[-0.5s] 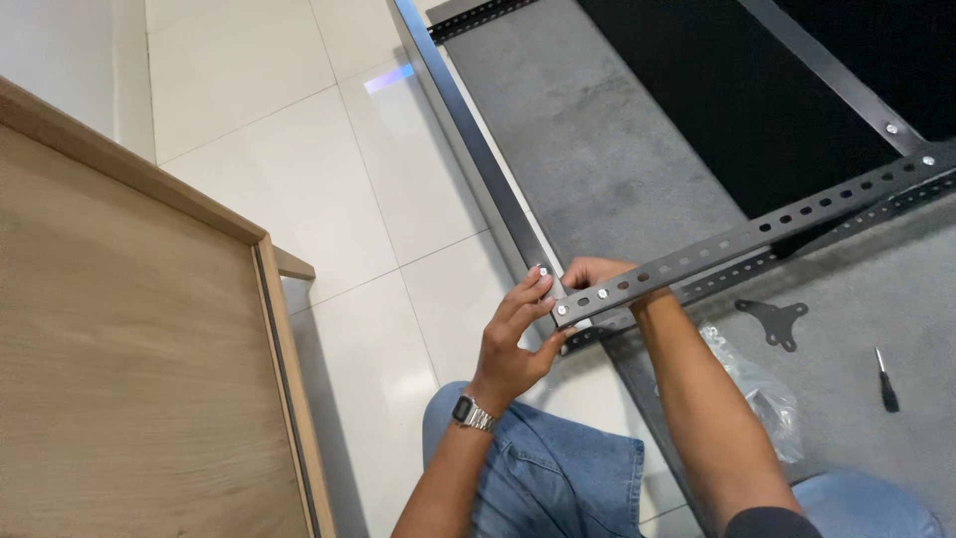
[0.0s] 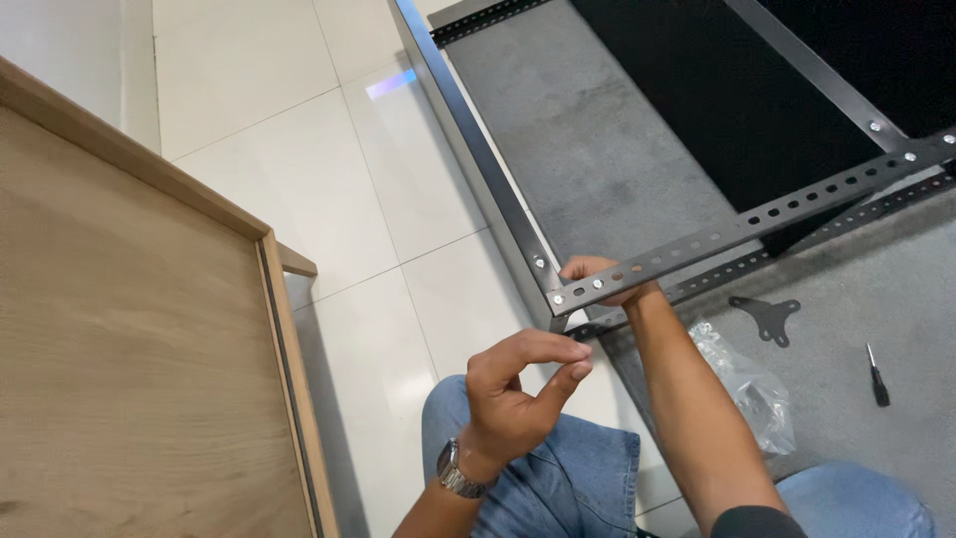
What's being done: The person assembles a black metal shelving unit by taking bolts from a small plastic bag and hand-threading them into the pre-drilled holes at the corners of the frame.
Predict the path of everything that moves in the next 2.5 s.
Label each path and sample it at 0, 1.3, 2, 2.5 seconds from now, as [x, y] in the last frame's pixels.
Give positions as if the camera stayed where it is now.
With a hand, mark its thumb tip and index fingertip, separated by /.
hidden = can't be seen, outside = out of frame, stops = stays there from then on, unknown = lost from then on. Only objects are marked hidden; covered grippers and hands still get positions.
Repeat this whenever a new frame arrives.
small black-handled screwdriver: [877, 377] [867, 374] [614, 365] [594, 354]
left hand: [587, 362]/[580, 354] [598, 387]/[608, 406] [591, 252]/[566, 271] [614, 273]/[565, 270]
right hand: [570, 305]/[577, 305] [848, 387]/[887, 387] [601, 361]/[585, 356] [580, 341]/[561, 344]

